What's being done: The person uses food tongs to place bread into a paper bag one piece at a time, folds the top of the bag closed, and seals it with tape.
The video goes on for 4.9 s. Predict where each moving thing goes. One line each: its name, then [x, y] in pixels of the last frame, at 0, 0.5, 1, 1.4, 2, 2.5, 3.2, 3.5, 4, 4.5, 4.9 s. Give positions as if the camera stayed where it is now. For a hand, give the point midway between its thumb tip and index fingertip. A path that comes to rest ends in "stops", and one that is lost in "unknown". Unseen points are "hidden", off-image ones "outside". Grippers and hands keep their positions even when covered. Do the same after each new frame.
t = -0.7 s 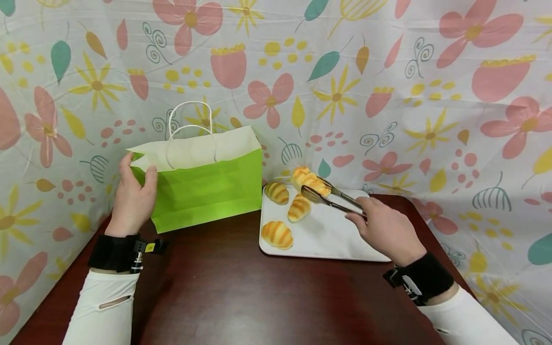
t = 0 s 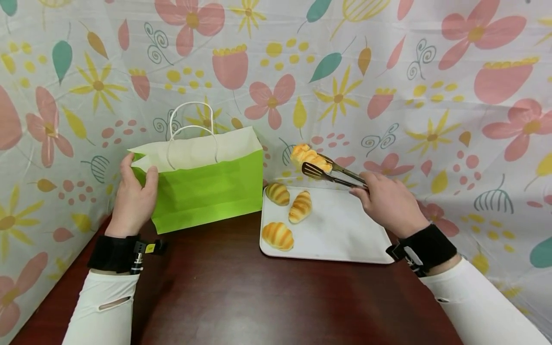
metal food tongs: [335, 172] [319, 143] [291, 124] [273, 122] [252, 137] [252, 140] [245, 144] [244, 151] [242, 150] [242, 148] [245, 140]
twisted golden bread: [310, 159] [290, 130] [261, 115] [242, 117] [224, 142] [226, 147] [233, 156] stops
right hand: [367, 191] [349, 155] [324, 133] [306, 129] [279, 130] [278, 135] [272, 137] [271, 143] [271, 144] [271, 142] [275, 136]

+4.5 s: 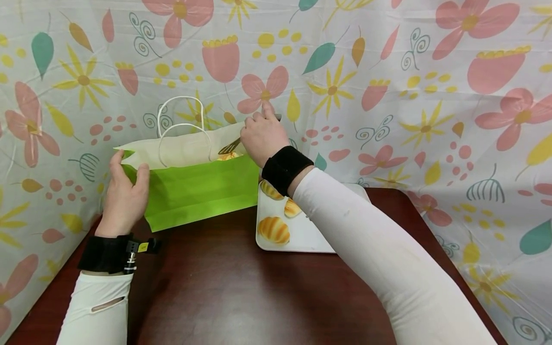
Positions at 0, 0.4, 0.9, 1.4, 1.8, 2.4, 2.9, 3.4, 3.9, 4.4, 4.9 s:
metal food tongs: [235, 144] [238, 135] [250, 135] [261, 130] [277, 123] [312, 162] [316, 207] [307, 217] [313, 218] [331, 218] [318, 209]
long striped croissant: [292, 209] [292, 209] [292, 209] [292, 209] [292, 209] [292, 209] [292, 209] [292, 209] [295, 199] [300, 197] [301, 198]
right hand: [265, 137] [268, 131] [272, 123] [286, 126] [305, 129] [332, 174] [333, 215] [325, 226] [331, 229] [349, 228] [336, 222]

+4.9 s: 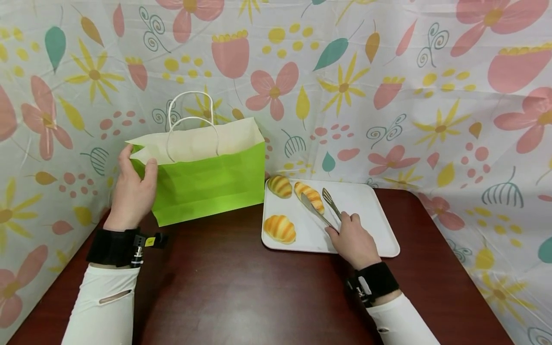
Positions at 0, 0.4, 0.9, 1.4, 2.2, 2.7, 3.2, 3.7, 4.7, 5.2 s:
metal food tongs: [326, 209] [324, 209] [325, 209] [327, 209] [330, 207] [333, 202] [332, 198] [333, 194] [333, 189] [334, 180]
long striped croissant: [309, 197] [309, 197] [310, 198] [311, 198] [313, 194] [314, 191] [314, 185] [313, 182] [312, 174] [311, 165]
right hand: [344, 222] [342, 222] [343, 222] [345, 220] [349, 218] [351, 216] [353, 211] [355, 210] [356, 204] [358, 194]

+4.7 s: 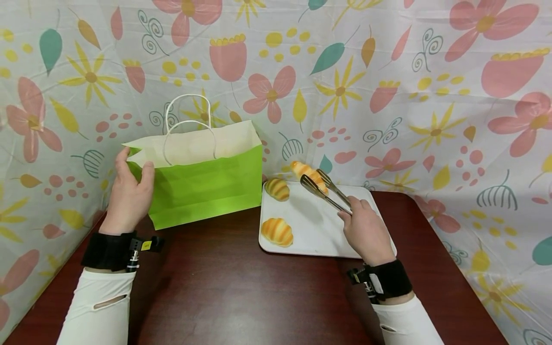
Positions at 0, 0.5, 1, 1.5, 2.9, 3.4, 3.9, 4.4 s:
metal food tongs: [330, 192] [331, 182] [328, 165] [319, 140] [239, 128] [218, 138] [206, 147] [202, 147]
long striped croissant: [309, 176] [308, 167] [305, 152] [294, 128] [215, 128] [195, 146] [186, 154] [188, 160]
right hand: [353, 206] [354, 196] [353, 181] [346, 155] [273, 131] [247, 133] [233, 139] [228, 145]

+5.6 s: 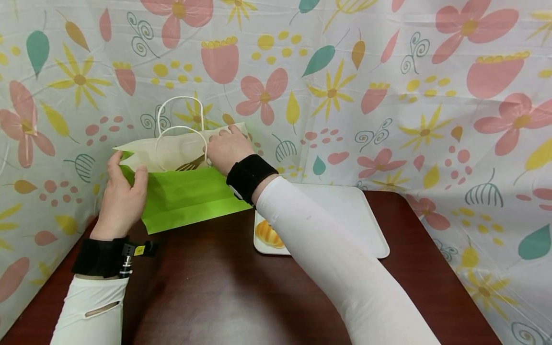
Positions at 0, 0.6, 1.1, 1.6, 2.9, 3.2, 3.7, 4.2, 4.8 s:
metal food tongs: [198, 162] [199, 162] [200, 161] [205, 152] [264, 120] [283, 124] [298, 169] [291, 190] [285, 199]
right hand: [222, 159] [223, 161] [223, 158] [230, 152] [295, 124] [313, 135] [319, 180] [312, 201] [306, 211]

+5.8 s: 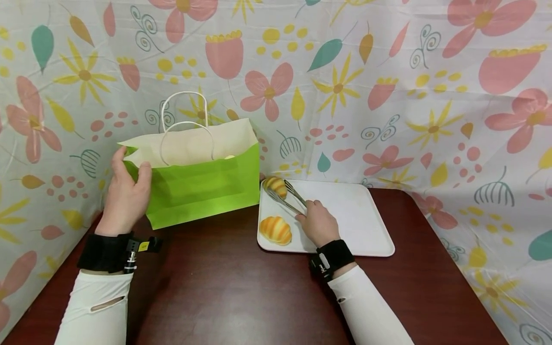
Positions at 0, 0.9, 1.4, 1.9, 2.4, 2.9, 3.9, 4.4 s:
metal food tongs: [290, 196] [292, 196] [295, 198] [296, 198] [297, 198] [298, 193] [298, 181] [301, 171]
small striped croissant: [275, 187] [278, 188] [279, 190] [279, 190] [281, 189] [280, 183] [279, 169] [280, 152]
right hand: [309, 212] [312, 212] [317, 211] [319, 211] [320, 209] [320, 206] [321, 195] [323, 187]

